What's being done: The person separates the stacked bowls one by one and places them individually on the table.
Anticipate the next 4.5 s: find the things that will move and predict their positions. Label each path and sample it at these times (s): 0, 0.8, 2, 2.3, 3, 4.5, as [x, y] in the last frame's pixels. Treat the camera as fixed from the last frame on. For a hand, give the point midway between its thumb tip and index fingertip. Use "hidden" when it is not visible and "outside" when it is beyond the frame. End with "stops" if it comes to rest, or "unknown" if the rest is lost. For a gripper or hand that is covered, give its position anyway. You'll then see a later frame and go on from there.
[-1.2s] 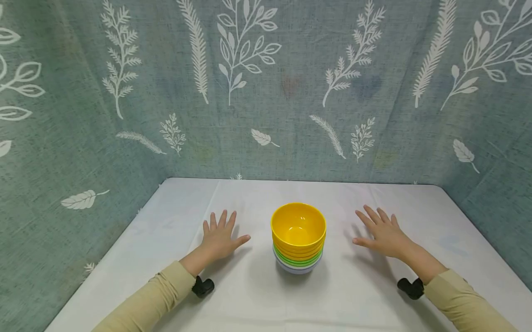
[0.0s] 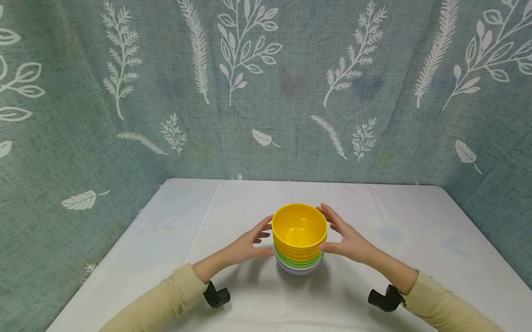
yellow plastic bowl: [299, 227] [299, 227] [303, 217] [310, 208] [348, 189] [404, 191]
left hand: [266, 230] [277, 236] stops
right hand: [308, 222] [299, 221] [301, 213] [309, 204] [348, 186] [403, 189]

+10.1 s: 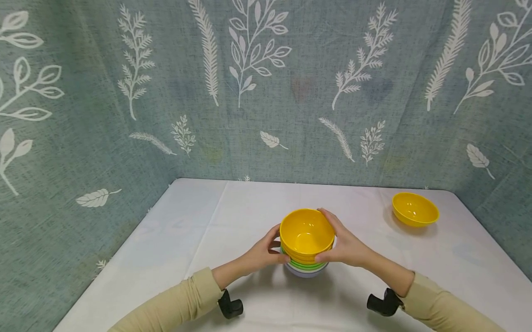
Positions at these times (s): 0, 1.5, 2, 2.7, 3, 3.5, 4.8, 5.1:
yellow plastic bowl: [307, 232] [314, 214] [322, 199] [337, 194] [341, 195] [347, 200] stops
right hand: [305, 230] [313, 211] [321, 199] [336, 192] [339, 193] [344, 197] [343, 203] [342, 205]

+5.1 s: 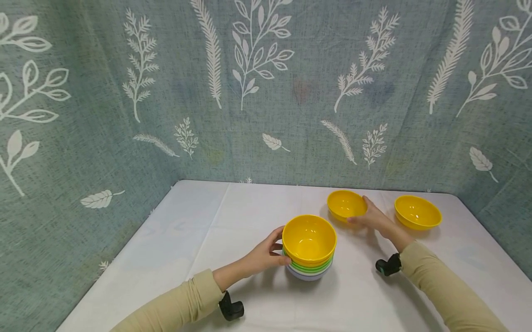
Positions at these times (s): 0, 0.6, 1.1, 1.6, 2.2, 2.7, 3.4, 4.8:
yellow plastic bowl: [309, 239] [309, 239] [309, 239] [309, 239] [309, 239] [309, 238] [310, 238] [300, 219]
left hand: [282, 239] [282, 239] [282, 238] [280, 234] [282, 231] [287, 232] [291, 233] [280, 214]

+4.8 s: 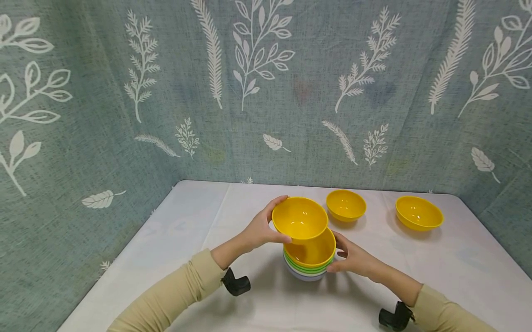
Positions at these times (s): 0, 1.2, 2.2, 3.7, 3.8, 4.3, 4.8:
yellow plastic bowl: [300, 219] [278, 201] [270, 211] [271, 201] stops
left hand: [281, 215] [261, 198] [254, 207] [253, 202] [253, 201] [252, 202] [245, 206]

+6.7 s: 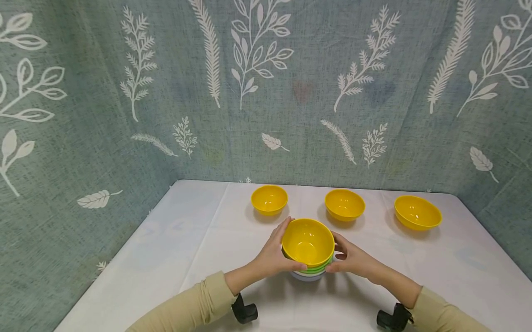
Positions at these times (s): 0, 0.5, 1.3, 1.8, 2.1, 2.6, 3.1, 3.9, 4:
yellow plastic bowl: [308, 243] [307, 236] [287, 212] [262, 196] [248, 191] [232, 187] [221, 189] [213, 199] [212, 201]
left hand: [290, 237] [288, 229] [268, 210] [243, 195] [230, 190] [214, 186] [204, 187] [197, 195] [196, 197]

